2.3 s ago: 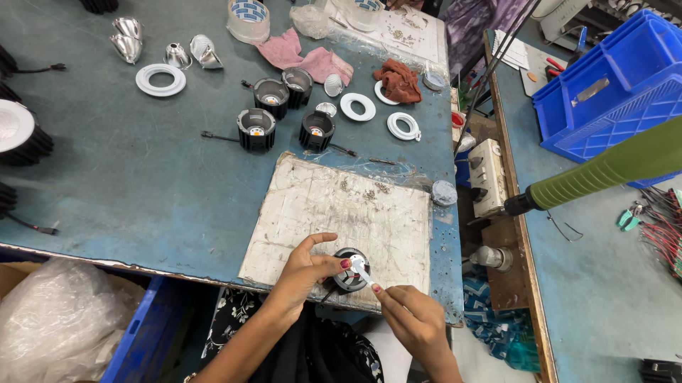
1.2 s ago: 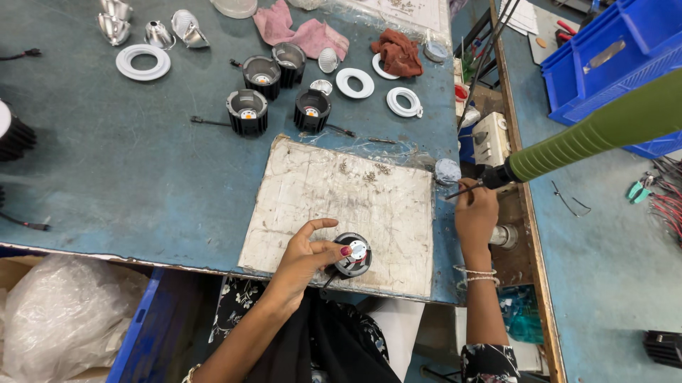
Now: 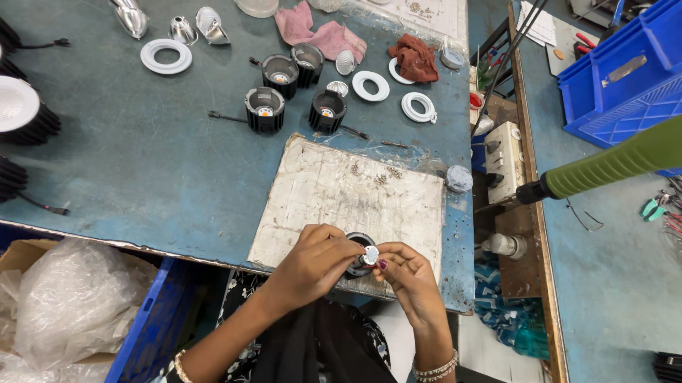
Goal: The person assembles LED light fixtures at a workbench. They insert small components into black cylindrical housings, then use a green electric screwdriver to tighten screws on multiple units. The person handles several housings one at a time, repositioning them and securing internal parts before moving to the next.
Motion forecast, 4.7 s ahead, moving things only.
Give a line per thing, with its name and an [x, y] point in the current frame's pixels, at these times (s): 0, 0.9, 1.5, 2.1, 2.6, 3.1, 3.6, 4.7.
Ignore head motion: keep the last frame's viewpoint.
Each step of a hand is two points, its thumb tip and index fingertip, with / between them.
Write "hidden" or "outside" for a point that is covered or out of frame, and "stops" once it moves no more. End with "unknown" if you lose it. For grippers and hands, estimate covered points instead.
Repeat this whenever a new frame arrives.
left hand: [353, 264]/[361, 252] [354, 263]/[352, 252] [358, 263]/[350, 252] [359, 257]/[354, 248] [355, 255]/[350, 247] [354, 252]/[350, 247] [352, 253]/[349, 247] [363, 289]/[343, 213]
right hand: [382, 262]/[376, 250] [373, 264]/[374, 251] [374, 258]/[373, 252] [374, 256]/[372, 249] [370, 254]/[369, 247] [372, 253]/[370, 245] [369, 253]/[369, 247] [379, 260]/[377, 260]

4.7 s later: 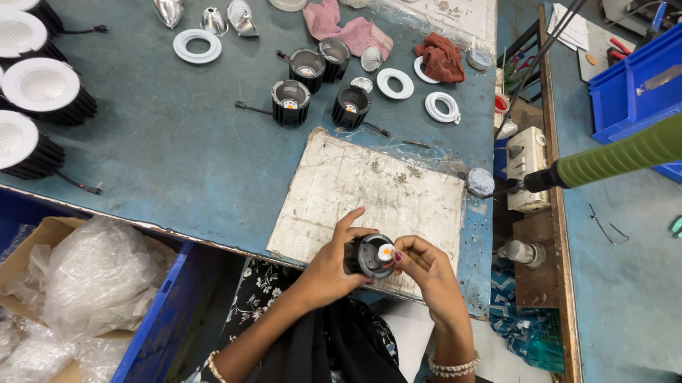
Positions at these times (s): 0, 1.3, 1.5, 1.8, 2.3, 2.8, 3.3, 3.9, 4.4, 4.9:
black cylindrical light housing: [370, 255] [382, 283] [377, 281] [372, 281] [366, 279] [366, 277] [367, 269] [371, 280] stops
small white round LED module: [386, 252] [384, 283] [381, 283] [372, 282] [363, 278] [364, 274] [366, 273] [369, 272] stops
left hand: [376, 285]/[360, 209] [391, 317]/[363, 234] [384, 310]/[360, 238] [379, 308]/[358, 247] [374, 300]/[354, 254] [369, 301]/[356, 261] [354, 290]/[386, 275] [354, 289]/[391, 276] [357, 291]/[393, 285] [356, 291]/[394, 280]
right hand: [393, 257]/[391, 257] [391, 289]/[395, 280] [388, 290]/[395, 280] [377, 288]/[385, 282] [370, 282]/[375, 275] [370, 271]/[372, 269] [372, 272]/[369, 267] [369, 306]/[373, 253] stops

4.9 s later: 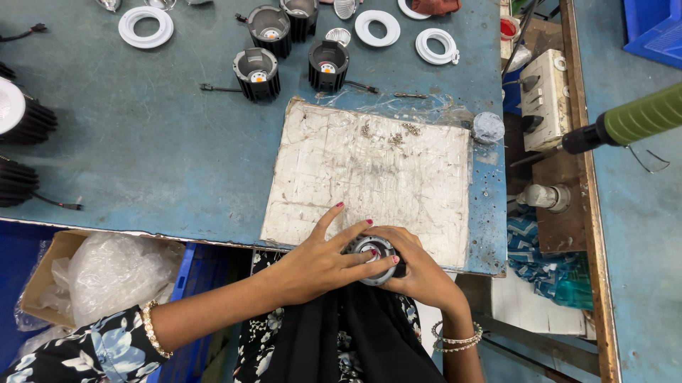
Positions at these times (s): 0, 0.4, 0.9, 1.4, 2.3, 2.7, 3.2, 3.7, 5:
green electric screwdriver: [637, 120] [637, 120] [637, 120] [637, 120] [637, 120] [637, 120] [637, 120] outside [598, 183]
left hand: [357, 275]/[395, 262] [358, 269]/[397, 262] [359, 269]/[395, 258] [355, 269]/[394, 260] [343, 266]/[391, 254] [342, 267]/[388, 256] [344, 268]/[387, 255] [349, 271]/[387, 258] [356, 270]/[380, 255]
right hand: [374, 282]/[370, 233] [386, 280]/[372, 227] [394, 278]/[371, 225] [405, 199]/[390, 183] [425, 176]/[427, 171] [477, 176]/[472, 170] [491, 177]/[490, 173] [489, 203]/[496, 199] outside/[619, 159]

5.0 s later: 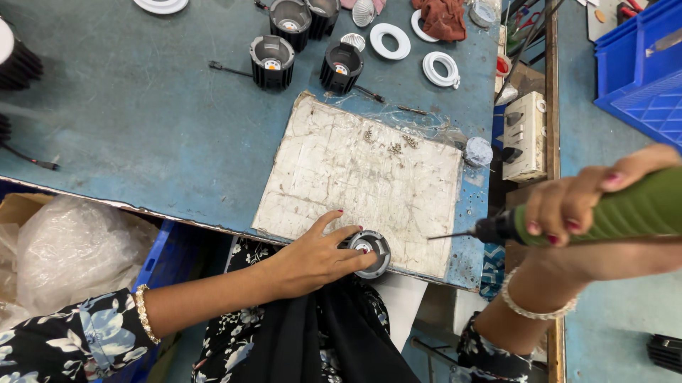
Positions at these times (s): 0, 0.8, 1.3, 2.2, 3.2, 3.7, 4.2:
green electric screwdriver: [616, 211] [574, 155] [570, 148] [592, 260] [556, 265] [566, 269] [565, 264]
right hand: outside/[611, 194] [615, 190]/[512, 161] [608, 183]/[514, 149] outside/[578, 247] [613, 323]/[503, 255] [639, 326]/[519, 254] [659, 320]/[528, 251]

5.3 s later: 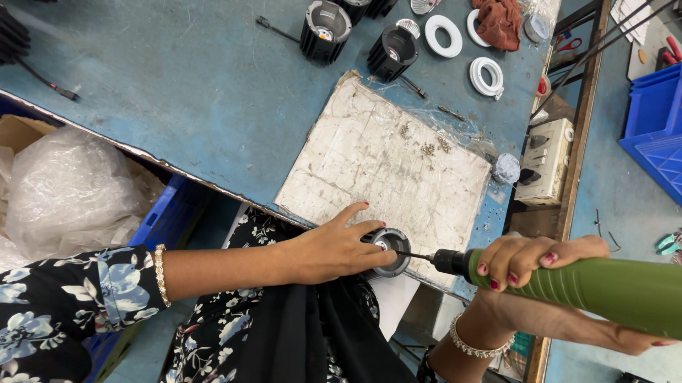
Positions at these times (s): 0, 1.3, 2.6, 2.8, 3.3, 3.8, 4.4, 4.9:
black cylindrical light housing: [388, 251] [388, 251] [393, 253] [396, 248] [417, 217] [412, 212] stops
small white round LED module: [382, 246] [380, 246] hidden hidden hidden [408, 213] stops
green electric screwdriver: [586, 285] [572, 293] [590, 277] [586, 266] [607, 290] outside outside outside
left hand: [362, 262]/[393, 254] [358, 259]/[391, 254] [372, 280]/[404, 260] [372, 276]/[412, 250] [392, 233]/[441, 224] [436, 168]/[440, 162] [442, 158]/[446, 159] [424, 262]/[430, 261]
right hand: [635, 347]/[545, 269] outside/[523, 267] [636, 274]/[604, 272] [629, 262]/[620, 258] [675, 306]/[614, 275] outside/[618, 293] outside/[618, 301] outside/[627, 333]

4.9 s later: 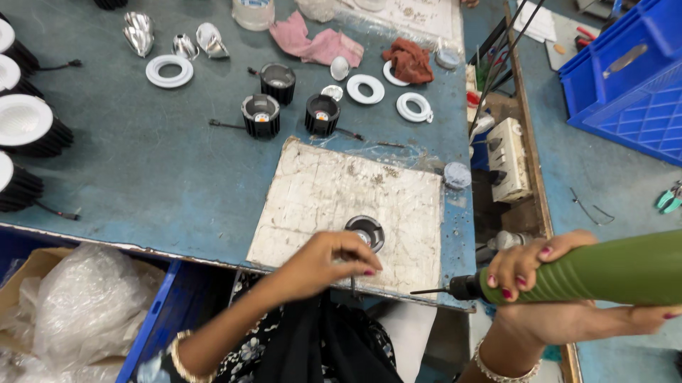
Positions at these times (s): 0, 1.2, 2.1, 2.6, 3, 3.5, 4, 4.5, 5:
black cylindrical light housing: [363, 235] [363, 235] [363, 235] [365, 235] [365, 244] [375, 268] stops
small white round LED module: [361, 237] [361, 237] [361, 237] [360, 237] [362, 247] [372, 269] stops
green electric screwdriver: [591, 272] [544, 284] [538, 276] [563, 274] [570, 277] [546, 258] [525, 246] [523, 250] [522, 255]
left hand: [369, 272]/[375, 271] [370, 296]/[374, 265] [372, 303]/[370, 270] [381, 261]/[352, 218] [361, 271]/[357, 222] [369, 292]/[369, 249] [360, 288]/[366, 266] stops
right hand: [668, 331]/[541, 281] [643, 342]/[520, 277] [643, 324]/[515, 271] [644, 329]/[540, 276] [670, 329]/[552, 272] [646, 317]/[527, 250] [575, 291]/[489, 241] [592, 303]/[477, 244] [572, 308]/[467, 249]

